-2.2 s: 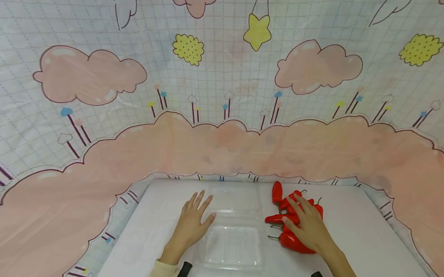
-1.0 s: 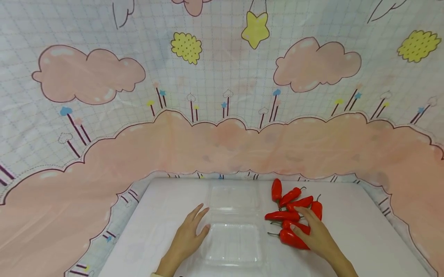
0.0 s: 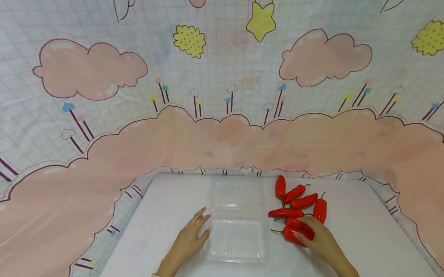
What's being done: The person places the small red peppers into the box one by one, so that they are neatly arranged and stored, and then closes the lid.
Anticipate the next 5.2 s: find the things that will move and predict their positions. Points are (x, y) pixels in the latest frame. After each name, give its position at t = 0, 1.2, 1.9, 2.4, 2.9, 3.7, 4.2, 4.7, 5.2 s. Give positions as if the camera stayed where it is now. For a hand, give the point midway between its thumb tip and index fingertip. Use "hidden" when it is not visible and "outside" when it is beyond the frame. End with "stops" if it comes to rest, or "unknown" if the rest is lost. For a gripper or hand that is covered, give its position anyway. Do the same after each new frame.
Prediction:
small red pepper: (296, 236) (298, 237) (298, 236) (297, 227) (289, 220) (275, 214) (262, 216) (250, 215) (245, 215)
right hand: (290, 227) (292, 238) (292, 237) (291, 227) (282, 220) (269, 213) (255, 215) (245, 214) (240, 214)

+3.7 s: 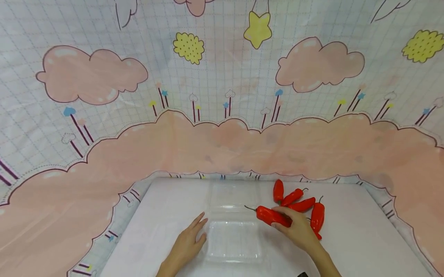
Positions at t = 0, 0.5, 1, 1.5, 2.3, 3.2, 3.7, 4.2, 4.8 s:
small red pepper: (273, 218) (260, 219) (248, 219) (243, 219) (235, 217) (233, 222) (234, 224) (236, 225) (238, 225)
right hand: (267, 217) (253, 219) (243, 218) (238, 218) (230, 216) (228, 221) (229, 223) (230, 222) (232, 220)

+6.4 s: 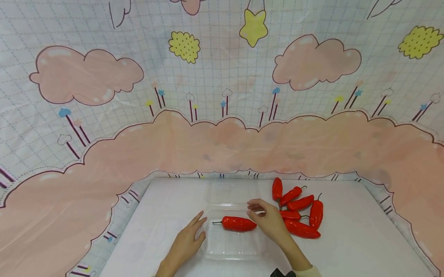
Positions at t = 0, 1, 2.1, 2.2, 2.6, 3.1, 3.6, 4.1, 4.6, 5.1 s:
right hand: (243, 207) (262, 207) (279, 214) (280, 215) (286, 217) (287, 221) (287, 226) (286, 229) (286, 229) (289, 225)

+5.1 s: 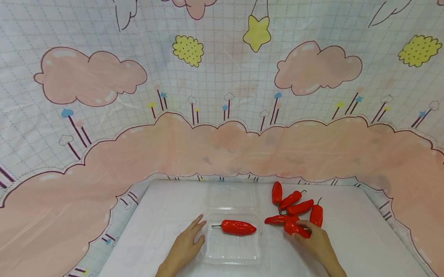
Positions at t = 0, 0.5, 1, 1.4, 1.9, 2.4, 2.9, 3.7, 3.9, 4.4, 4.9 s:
small red pepper: (298, 230) (298, 225) (296, 222) (290, 220) (284, 220) (277, 222) (268, 221) (254, 223) (251, 224) (246, 225) (238, 226)
right hand: (289, 229) (289, 225) (287, 220) (281, 218) (275, 218) (268, 220) (260, 219) (245, 221) (242, 222) (237, 223) (231, 225)

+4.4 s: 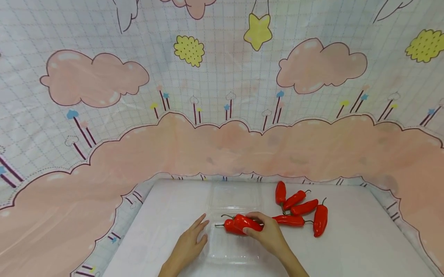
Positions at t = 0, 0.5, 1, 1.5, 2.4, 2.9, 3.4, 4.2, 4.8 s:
small red pepper: (248, 225) (240, 226) (238, 228) (236, 232) (236, 240) (237, 238) stops
right hand: (239, 222) (234, 225) (229, 228) (227, 233) (226, 240) (228, 237) (227, 233) (227, 226) (237, 221)

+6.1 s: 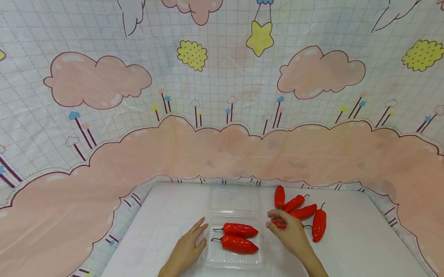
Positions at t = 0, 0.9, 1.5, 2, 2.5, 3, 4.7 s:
right hand: (262, 219) (277, 216) (293, 215) (304, 215) (314, 217) (318, 218) (321, 219)

